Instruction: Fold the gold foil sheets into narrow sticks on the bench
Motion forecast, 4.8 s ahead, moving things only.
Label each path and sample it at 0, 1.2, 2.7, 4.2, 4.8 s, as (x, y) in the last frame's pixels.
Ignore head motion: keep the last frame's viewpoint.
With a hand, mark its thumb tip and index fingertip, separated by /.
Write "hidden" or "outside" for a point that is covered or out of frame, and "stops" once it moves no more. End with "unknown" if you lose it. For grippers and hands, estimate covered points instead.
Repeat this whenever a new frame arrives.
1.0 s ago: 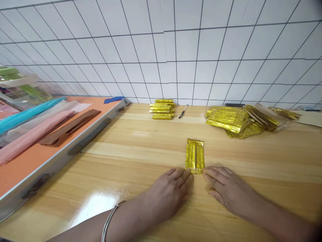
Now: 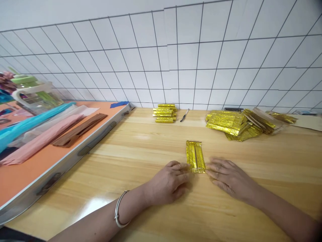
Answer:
folded gold foil sheet: (196, 157) (189, 159) (192, 151) stops
left hand: (187, 190)/(196, 177) (174, 160)/(183, 152) (181, 156)/(184, 151) (181, 159)/(185, 157) (180, 158)/(183, 158)
right hand: (216, 181)/(207, 173) (203, 167)/(197, 156) (206, 155)/(199, 148) (206, 157)/(199, 147) (208, 159)/(201, 154)

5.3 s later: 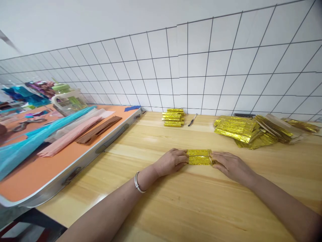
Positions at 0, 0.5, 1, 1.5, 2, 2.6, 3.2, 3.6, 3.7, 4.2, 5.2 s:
right hand: (216, 166)/(210, 158) (219, 166)/(210, 163) (220, 166)/(212, 162) (217, 163)/(212, 158) (217, 165)/(212, 160) (217, 163)/(213, 161) (217, 163)/(214, 162) stops

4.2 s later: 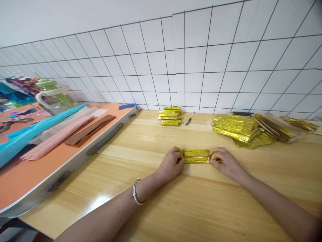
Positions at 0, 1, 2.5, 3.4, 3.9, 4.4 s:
left hand: (183, 159)/(183, 164) (183, 160)/(181, 162) (185, 167)/(197, 162) (186, 168)/(196, 163) (184, 170)/(191, 168) (184, 170)/(186, 171)
right hand: (213, 161)/(213, 164) (213, 161)/(214, 163) (216, 161)/(208, 160) (212, 166)/(202, 165) (217, 165)/(205, 164) (220, 164)/(208, 164)

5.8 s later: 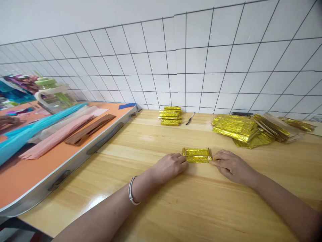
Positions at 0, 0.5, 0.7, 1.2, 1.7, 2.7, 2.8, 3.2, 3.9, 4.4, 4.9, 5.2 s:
left hand: (185, 167)/(183, 168) (183, 164)/(185, 164) (182, 163)/(186, 163) (184, 164)/(188, 163) (183, 161)/(187, 159) (184, 162)/(187, 163) (184, 162)/(187, 163) (183, 162)/(187, 161) (183, 163)/(187, 163) (183, 153)/(184, 154) (184, 153)/(184, 153) (184, 150)/(184, 151)
right hand: (219, 166)/(209, 164) (216, 165)/(210, 161) (216, 164)/(212, 162) (216, 163)/(214, 164) (216, 163)/(214, 164) (217, 163)/(211, 160) (217, 163)/(211, 161) (217, 163)/(211, 161) (218, 163)/(211, 162) (214, 154)/(215, 158) (213, 151)/(215, 155) (211, 148)/(212, 150)

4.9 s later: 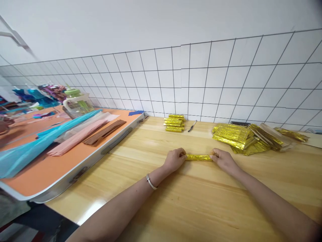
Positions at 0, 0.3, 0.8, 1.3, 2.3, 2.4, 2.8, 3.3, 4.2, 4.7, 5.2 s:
folded gold foil sheet: (199, 157) (198, 157) (198, 157) (198, 157) (202, 146) (202, 145) (203, 145) (202, 146) (202, 147) (199, 149) (200, 163)
left hand: (185, 156)/(186, 156) (186, 154)/(185, 155) (186, 153)/(184, 154) (187, 154)/(185, 154) (180, 151)/(184, 151) (179, 150)/(184, 150) (179, 150)/(184, 150) (180, 148)/(184, 150) (185, 146)/(188, 145) (184, 145)/(184, 150) (187, 157)/(186, 160)
right hand: (212, 156)/(213, 159) (210, 154)/(211, 156) (209, 154)/(210, 156) (209, 155)/(210, 156) (215, 150)/(215, 150) (217, 149)/(216, 146) (223, 148)/(222, 145) (221, 147)/(222, 146) (220, 148)/(218, 148) (216, 150)/(214, 153) (212, 163)/(215, 165)

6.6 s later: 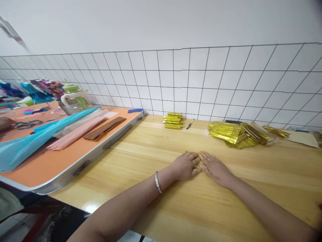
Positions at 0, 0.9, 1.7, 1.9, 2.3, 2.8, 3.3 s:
folded gold foil sheet: (199, 159) (196, 157) (191, 157) (190, 155) (196, 156) stops
left hand: (200, 171)/(200, 160) (186, 167)/(190, 158) (190, 164)/(193, 156) (190, 165)/(192, 156) (195, 166)/(196, 154) (190, 160)/(192, 154) (192, 155)/(188, 152)
right hand: (201, 167)/(199, 155) (209, 172)/(206, 160) (193, 166)/(192, 153) (192, 168)/(192, 154) (202, 170)/(201, 156) (203, 169)/(201, 156) unknown

